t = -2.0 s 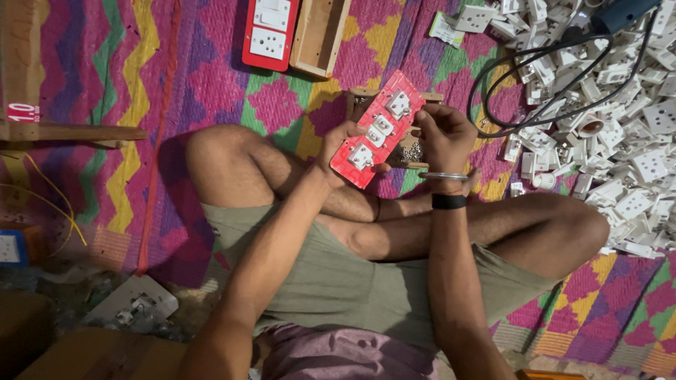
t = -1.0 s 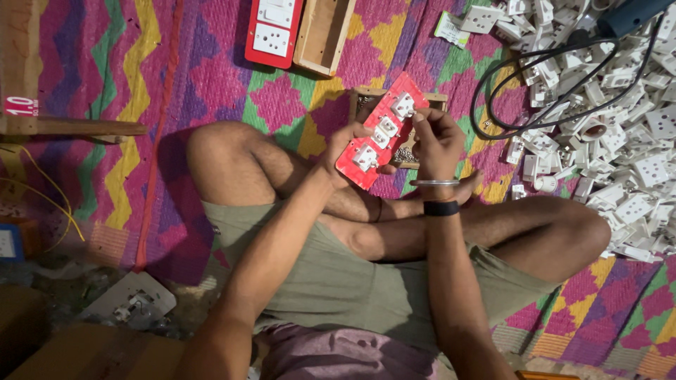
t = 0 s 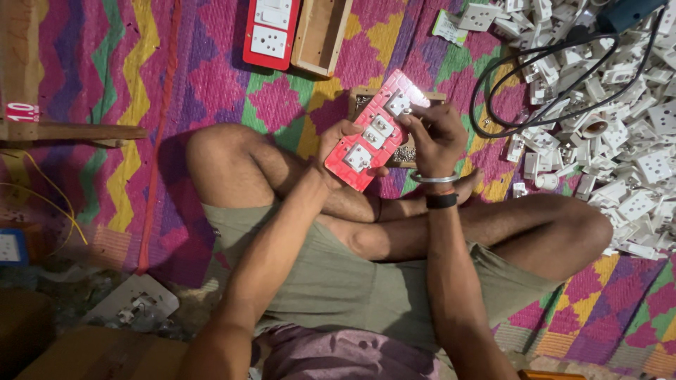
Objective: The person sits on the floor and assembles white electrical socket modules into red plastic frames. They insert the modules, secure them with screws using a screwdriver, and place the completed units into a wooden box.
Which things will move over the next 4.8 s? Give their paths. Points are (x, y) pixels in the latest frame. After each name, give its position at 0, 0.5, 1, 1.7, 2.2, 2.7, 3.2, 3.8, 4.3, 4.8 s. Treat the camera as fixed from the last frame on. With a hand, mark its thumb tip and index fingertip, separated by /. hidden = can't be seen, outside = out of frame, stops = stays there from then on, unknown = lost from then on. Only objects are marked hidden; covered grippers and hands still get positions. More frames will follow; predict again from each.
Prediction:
red faceplate with three white modules: (377, 131) (377, 131) (374, 128) (370, 119) (368, 121) (369, 115) (372, 117) (376, 123) (389, 141) (389, 144)
left hand: (356, 125)/(387, 122) (358, 126)/(388, 125) (353, 124)/(384, 123) (350, 113)/(382, 110) (350, 114)/(383, 109) (349, 111)/(378, 104) (359, 113)/(383, 108) (370, 117)/(388, 114) (387, 144)/(402, 109) (387, 151)/(401, 116)
right hand: (407, 116)/(416, 109) (408, 119)/(414, 114) (404, 120)/(413, 111) (393, 135)/(396, 112) (408, 129)/(410, 117) (418, 129)/(415, 124) (398, 146)/(397, 140) (400, 146)/(403, 146) (423, 118)/(422, 114) (417, 117)/(420, 114)

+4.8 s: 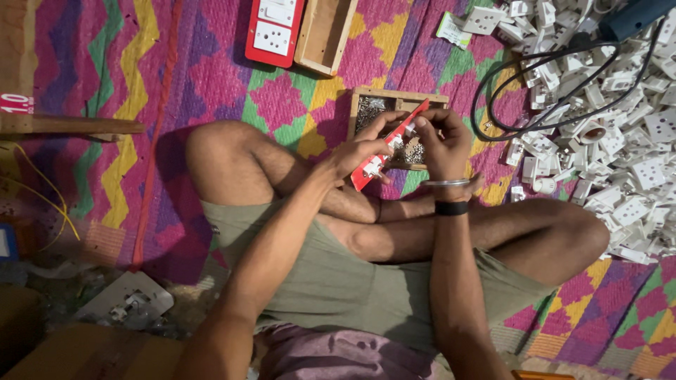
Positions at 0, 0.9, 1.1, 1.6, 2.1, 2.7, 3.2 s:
red faceplate with three white modules: (390, 145) (397, 150) (397, 149) outside (318, 18) (334, 1) outside
left hand: (388, 152)/(402, 117) (392, 161)/(410, 123) (393, 164)/(408, 126) (353, 23)/outside (340, 29)/outside (337, 30)/outside (355, 54)/(325, 8)
right hand: (419, 118)/(421, 115) (425, 122)/(443, 125) (429, 121)/(445, 125) (430, 108)/(432, 112) (410, 109)/(414, 113) (417, 104)/(418, 105) (415, 89)/(420, 87)

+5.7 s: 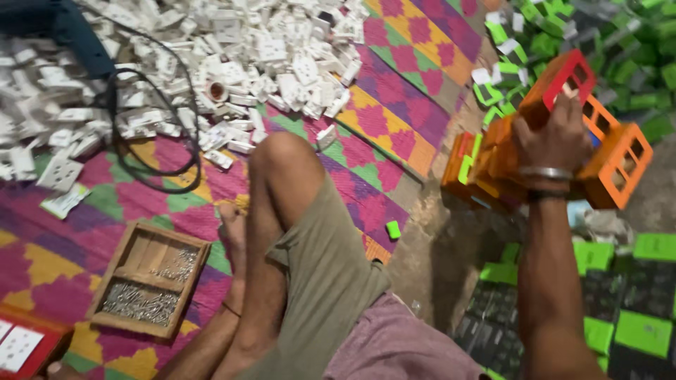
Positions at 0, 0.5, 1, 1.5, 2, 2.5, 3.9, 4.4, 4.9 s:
red faceplate frame with open cutouts: (570, 80) (213, 246) (201, 211) (219, 212) (183, 230) (156, 292) (161, 249) (86, 316) (120, 277)
rectangular wooden box: (546, 95) (180, 298) (142, 347) outside outside stops
white socket module: (60, 173) (60, 173) (60, 173) (60, 173) (60, 173) (60, 173) (162, 275) (103, 349) (127, 304)
left hand: (80, 343)/(11, 349) (220, 277)/(180, 247) (137, 362)/(139, 317) outside outside (108, 342)/(120, 303) (159, 272)/(151, 254) (83, 352)/(80, 324) (101, 302)/(100, 284)
right hand: (518, 122)/(554, 100) (269, 313)/(240, 254) (224, 238)/(204, 215) (214, 224)/(207, 197) (219, 263)/(191, 217) (155, 235)/(110, 210) (177, 263)/(178, 255) (181, 267)/(178, 259) (195, 272)/(186, 267)

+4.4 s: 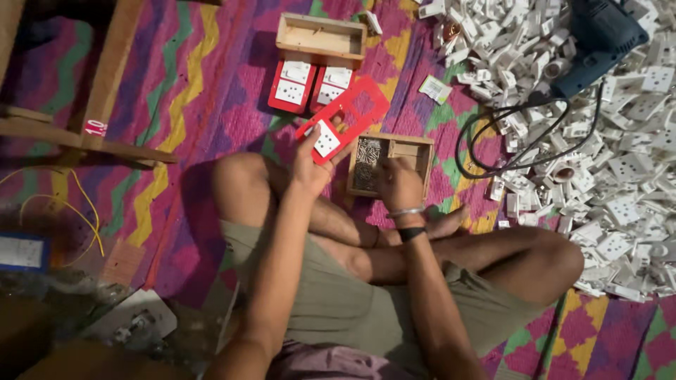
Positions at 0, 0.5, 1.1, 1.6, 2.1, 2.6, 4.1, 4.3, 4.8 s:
red faceplate frame with open cutouts: (343, 119) (367, 131) (368, 133) (385, 139) (391, 144) (394, 142) (390, 137) (394, 145) (401, 155)
white socket module: (324, 138) (348, 142) (349, 143) (361, 149) (367, 150) (371, 149) (365, 145) (369, 151) (374, 163)
left hand: (319, 125)/(335, 116) (349, 125)/(359, 119) (350, 128)/(362, 123) (354, 132)/(370, 130) (362, 131)/(379, 131) (374, 139)/(383, 135) (362, 125)/(376, 128) (364, 134)/(378, 139) (375, 145)/(386, 152)
right hand: (377, 172)/(383, 168) (366, 181)/(369, 173) (367, 167)/(372, 167) (379, 168)/(377, 165) (375, 167)/(377, 167) (377, 164)/(382, 163) (394, 158)/(389, 152) (388, 156)/(386, 149) (385, 156)/(388, 151)

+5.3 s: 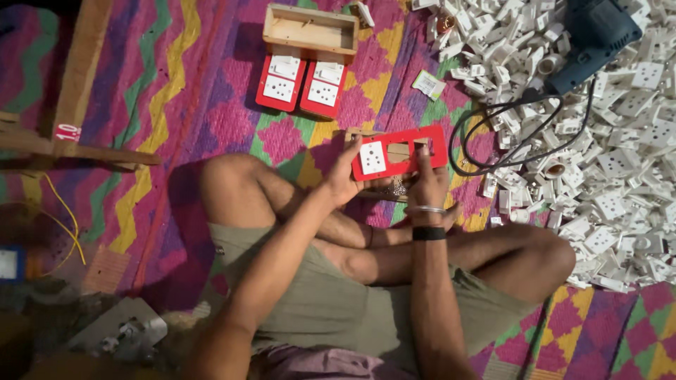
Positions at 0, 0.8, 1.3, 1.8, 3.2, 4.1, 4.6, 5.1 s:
red faceplate frame with open cutouts: (399, 153) (416, 153) (366, 113) (375, 122) (387, 133) (394, 116) (386, 123) (388, 131)
white socket module: (372, 158) (389, 162) (349, 130) (357, 135) (367, 147) (375, 132) (366, 140) (368, 143)
left hand: (354, 134)/(374, 135) (381, 165)/(390, 151) (343, 131)/(343, 117) (352, 133)/(348, 118) (361, 152)/(360, 136) (368, 132)/(364, 117) (359, 142)/(357, 130) (361, 146)/(362, 132)
right hand: (428, 151)/(421, 154) (454, 141)/(438, 146) (388, 179)/(384, 169) (387, 172)/(391, 172) (375, 163)/(379, 160) (375, 163)/(394, 138) (366, 178)/(374, 164) (389, 185)/(387, 177)

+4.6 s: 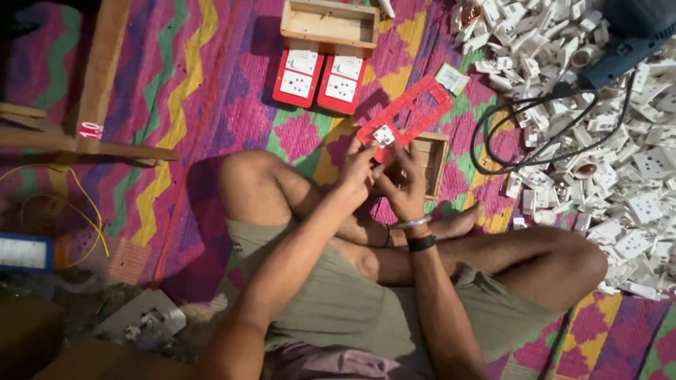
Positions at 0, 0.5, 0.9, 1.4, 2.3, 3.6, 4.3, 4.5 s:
red faceplate frame with open cutouts: (405, 118) (407, 127) (410, 132) (420, 141) (432, 150) (434, 150) (441, 151) (440, 144)
white socket module: (383, 136) (385, 139) (389, 142) (398, 148) (405, 161) (411, 163) (416, 163) (413, 157)
left hand: (376, 139)/(374, 126) (378, 142)/(379, 128) (382, 144)/(384, 130) (391, 151)/(394, 133) (399, 163)/(403, 145) (400, 167)/(407, 144) (402, 169)/(413, 149) (397, 169)/(416, 156)
right hand: (383, 176)/(392, 161) (406, 182)/(405, 174) (405, 180)/(408, 179) (416, 167)/(420, 167) (414, 155)/(418, 156) (426, 152)/(438, 158) (445, 153)/(449, 156) (458, 149)/(456, 154)

